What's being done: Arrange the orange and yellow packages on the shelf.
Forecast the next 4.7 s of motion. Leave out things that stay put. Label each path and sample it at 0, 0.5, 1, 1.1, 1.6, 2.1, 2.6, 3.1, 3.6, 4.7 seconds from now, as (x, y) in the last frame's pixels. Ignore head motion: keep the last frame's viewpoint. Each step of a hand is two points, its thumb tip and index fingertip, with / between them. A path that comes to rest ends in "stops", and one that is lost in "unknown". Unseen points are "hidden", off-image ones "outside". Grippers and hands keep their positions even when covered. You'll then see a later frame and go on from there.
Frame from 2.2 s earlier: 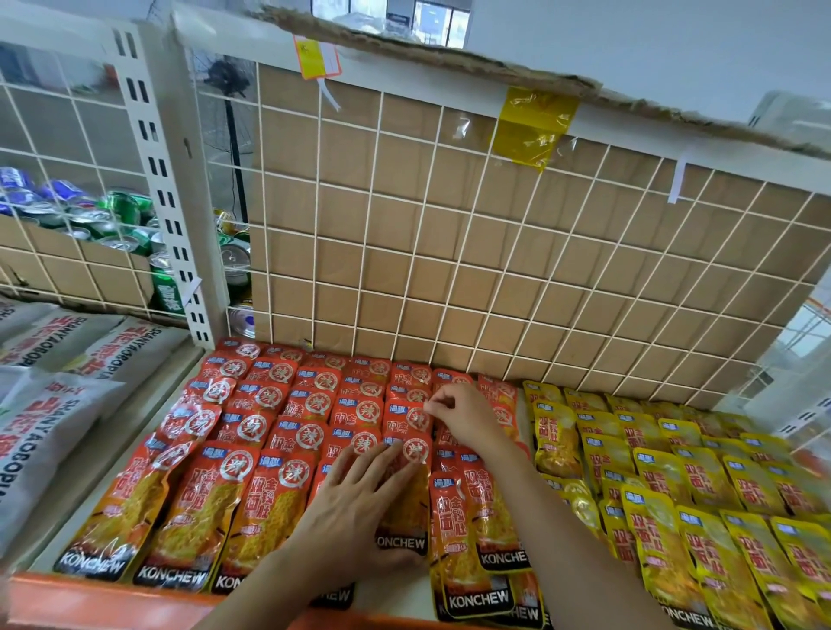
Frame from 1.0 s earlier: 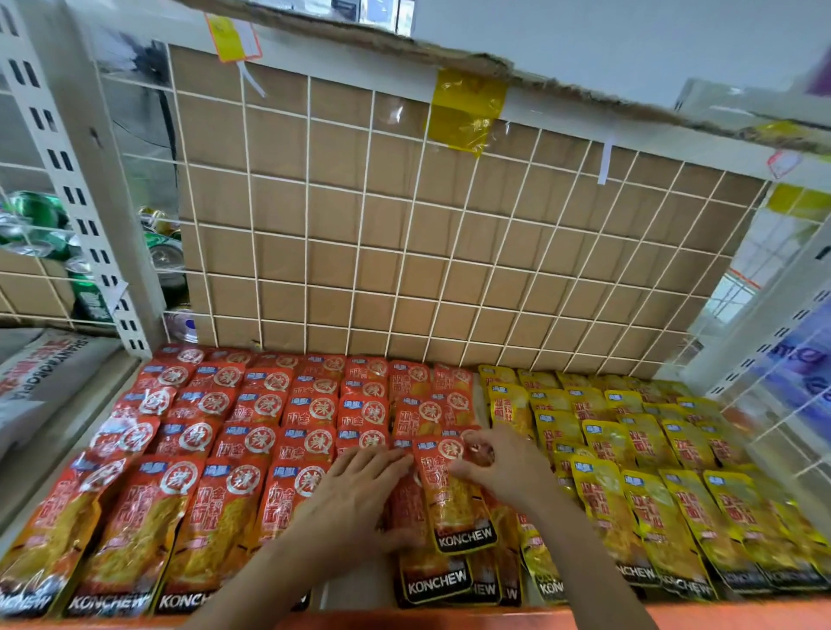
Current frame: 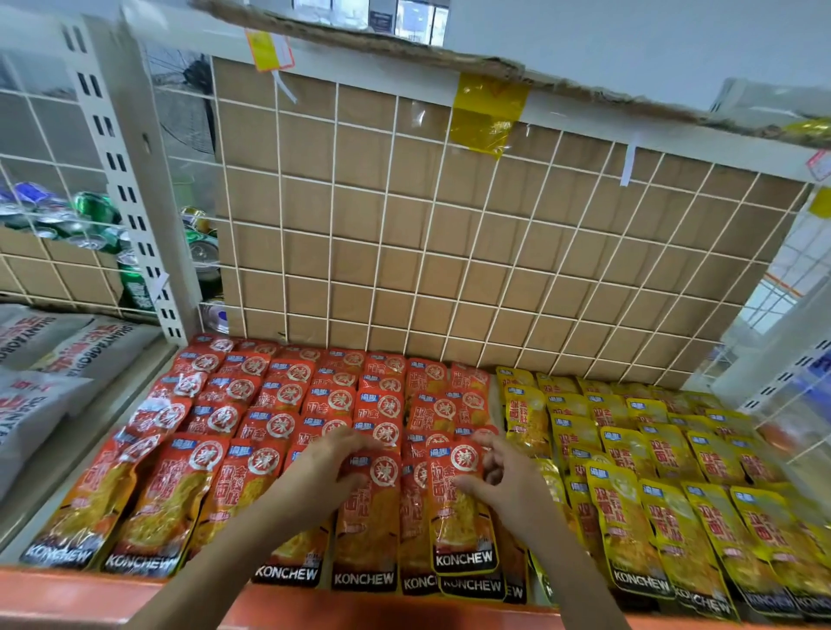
orange snack packet: (460, 504) (459, 506) (454, 507) (453, 508) (450, 508) (455, 508) (458, 507) (493, 508) stops
orange snack packet: hidden hidden hidden hidden hidden (436, 443) (436, 443) (436, 443) (436, 443) (431, 419)
left hand: (368, 470)/(389, 436) (403, 514)/(381, 475) (388, 533)/(384, 459) (400, 524)/(388, 454) (414, 517)/(395, 453) (422, 432)/(417, 388) (427, 435)/(420, 396) (429, 470)/(432, 421) (432, 450)/(423, 409) (419, 388)/(421, 388)
right hand: (448, 474)/(467, 430) (450, 469)/(467, 428) (441, 472)/(461, 430) (441, 473)/(461, 433) (448, 476)/(456, 454) (455, 417)/(458, 403) (451, 446)/(456, 444) (487, 437)/(490, 432) (434, 404)/(440, 392) (433, 377)/(437, 372)

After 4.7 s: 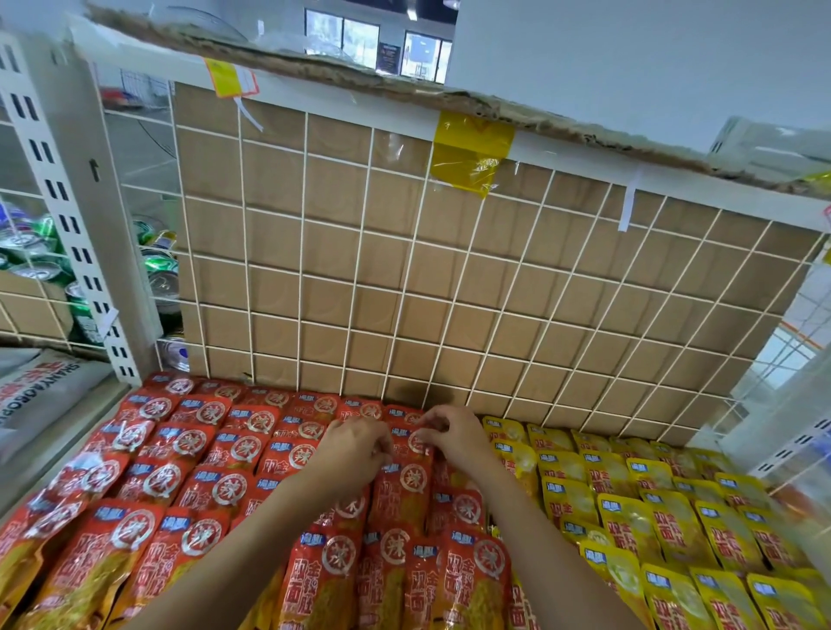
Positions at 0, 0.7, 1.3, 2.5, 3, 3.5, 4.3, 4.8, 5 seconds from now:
left hand: (394, 444)/(396, 444) (406, 473)/(395, 443) (412, 480)/(403, 453) (414, 497)/(385, 424) (408, 509)/(400, 429) (411, 508)/(400, 429) (407, 530)/(404, 437) (398, 515)/(407, 439) (409, 515)/(408, 440)
right hand: (412, 429)/(417, 423) (405, 427)/(403, 419) (410, 426)/(410, 418) (408, 426)/(407, 419) (407, 426)/(405, 417) (408, 426)/(406, 418) (402, 452)/(414, 418) (410, 445)/(415, 414) (411, 442)/(413, 415)

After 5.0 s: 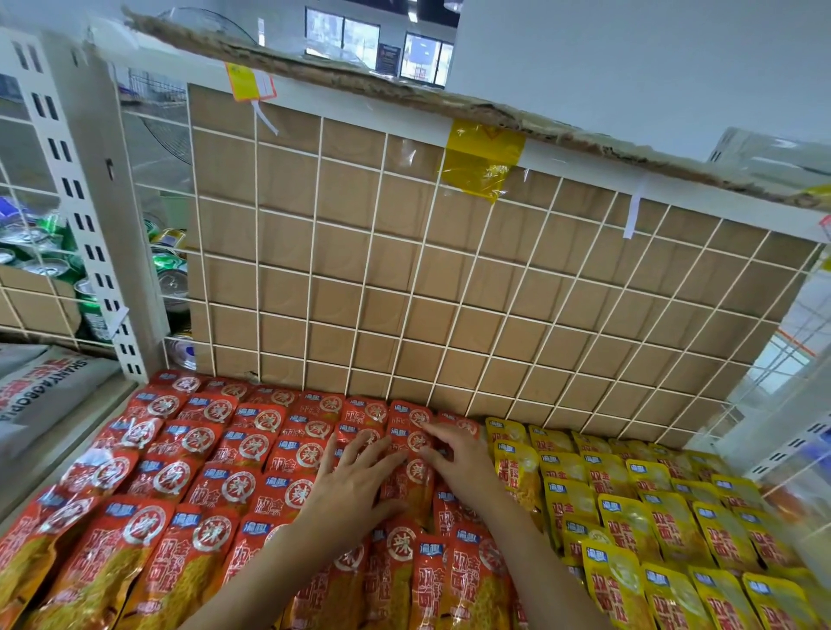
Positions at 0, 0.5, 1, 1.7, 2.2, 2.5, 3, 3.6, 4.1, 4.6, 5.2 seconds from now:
orange snack packet: (476, 590) (476, 590) (472, 613) (469, 615) (480, 613) (480, 617) (487, 616) (490, 615) (490, 629) stops
orange snack packet: (388, 585) (388, 585) (388, 603) (394, 603) (402, 568) (399, 576) (412, 577) (412, 577) (412, 577) (407, 555) (404, 538)
orange snack packet: (427, 590) (427, 590) (427, 590) (427, 590) (427, 590) (424, 611) (422, 606) (389, 614) (391, 619) (401, 626) (395, 629)
left hand: (417, 512)/(413, 439) (409, 491)/(412, 435) (412, 577)/(416, 496) (425, 561)/(430, 495) (426, 526)/(439, 467) (449, 565)/(453, 498) (430, 527)/(445, 516) (405, 538)/(412, 497) outside/(394, 554) outside/(411, 583) outside/(426, 588)
right hand: (417, 441)/(418, 415) (430, 438)/(430, 414) (436, 536)/(440, 497) (432, 564)/(452, 511) (436, 558)/(458, 521) (452, 538)/(461, 524) (479, 528)/(478, 523) (461, 528)/(458, 523) (429, 500)/(424, 471) (414, 500)/(409, 461) (414, 503)/(410, 475)

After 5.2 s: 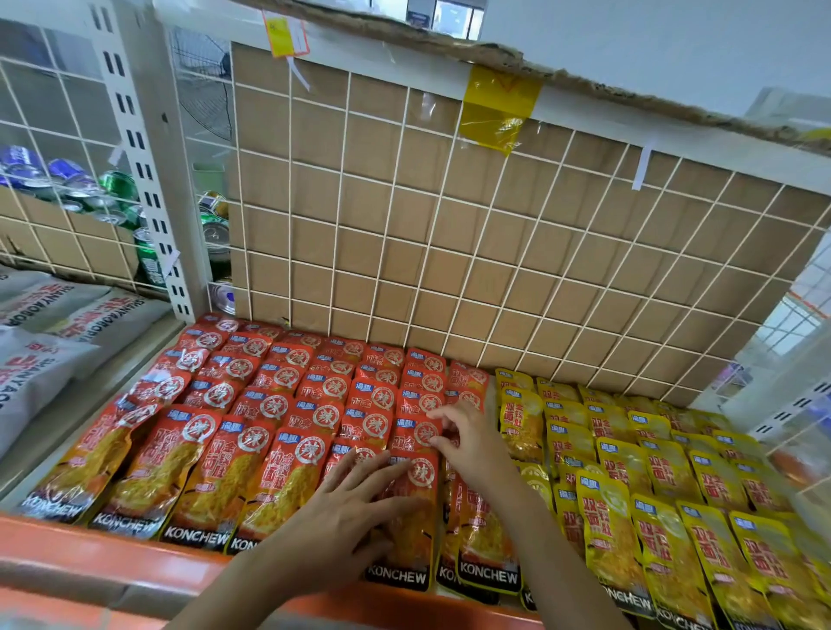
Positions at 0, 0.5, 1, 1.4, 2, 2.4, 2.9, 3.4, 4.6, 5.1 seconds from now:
orange snack packet: (487, 527) (487, 527) (487, 527) (488, 522) (487, 528) (500, 524) (479, 519) (464, 527) (455, 525) (455, 525)
orange snack packet: (449, 533) (449, 533) (449, 533) (449, 533) (449, 533) (458, 531) (463, 480) (473, 454) (474, 446) (480, 441)
orange snack packet: hidden hidden hidden (468, 440) (468, 440) (468, 440) hidden hidden (467, 406) (467, 404)
left hand: (393, 537)/(433, 492) (404, 549)/(419, 500) (428, 552)/(436, 492) (428, 546)/(442, 491) (456, 519)/(454, 488) (470, 458)/(475, 428) (468, 423)/(467, 422) (461, 431)/(468, 416) (478, 471)/(454, 457) (492, 484)/(484, 418)
right hand: (425, 430)/(423, 407) (425, 430)/(425, 409) (450, 414)/(449, 399) (499, 459)/(509, 445) (489, 471)/(510, 465) (516, 468)/(524, 469) (496, 462)/(507, 463) (471, 464)/(495, 468) (469, 407)/(475, 407) (468, 399)/(472, 400)

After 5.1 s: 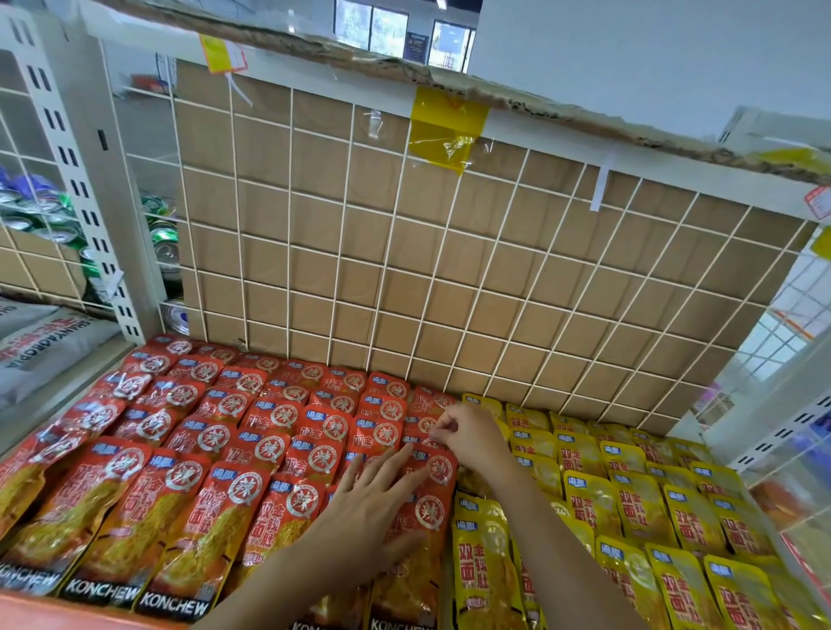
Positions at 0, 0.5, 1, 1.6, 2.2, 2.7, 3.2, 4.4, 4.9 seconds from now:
left hand: (434, 530)/(437, 452) (436, 512)/(434, 444) (442, 513)/(440, 440) (454, 483)/(443, 422) (449, 477)/(444, 417) (450, 478)/(447, 418) (448, 489)/(440, 446) (451, 498)/(438, 463) (386, 477)/(395, 423)
right hand: (427, 428)/(433, 429) (429, 421)/(435, 426) (432, 419)/(437, 427) (431, 413)/(441, 412) (434, 404)/(442, 411) (436, 402)/(443, 407) (437, 398)/(427, 390) (435, 386)/(435, 382) (437, 447)/(436, 428)

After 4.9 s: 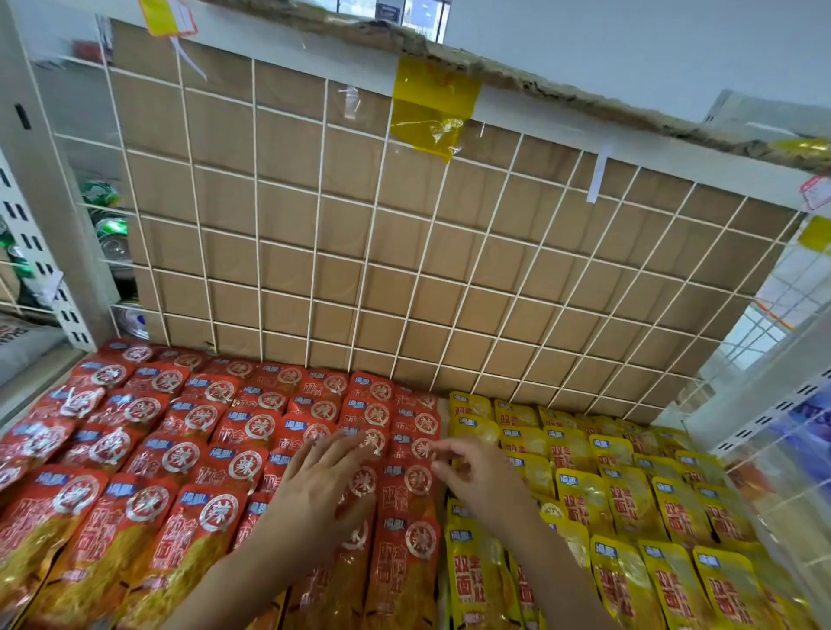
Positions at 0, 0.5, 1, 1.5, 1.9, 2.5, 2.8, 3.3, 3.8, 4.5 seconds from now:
yellow snack packet: (474, 443) (474, 443) (474, 443) (474, 443) (474, 443) (474, 443) (474, 443) (474, 443) (474, 443) (491, 463)
left hand: (376, 494)/(382, 431) (406, 595)/(417, 532) (406, 603)/(417, 543) (407, 594)/(416, 539) (393, 565)/(387, 509) (396, 589)/(392, 522) (393, 605)/(392, 541) (404, 549)/(397, 502) (485, 507)/(480, 488) (497, 569)/(493, 498)
right hand: (428, 454)/(426, 433) (409, 480)/(414, 433) (414, 481)/(409, 452) (415, 483)/(412, 454) (419, 483)/(421, 462) (418, 504)/(427, 476) (420, 501)/(427, 469) (449, 491)/(454, 466) (524, 491)/(516, 458) (496, 500)/(484, 480)

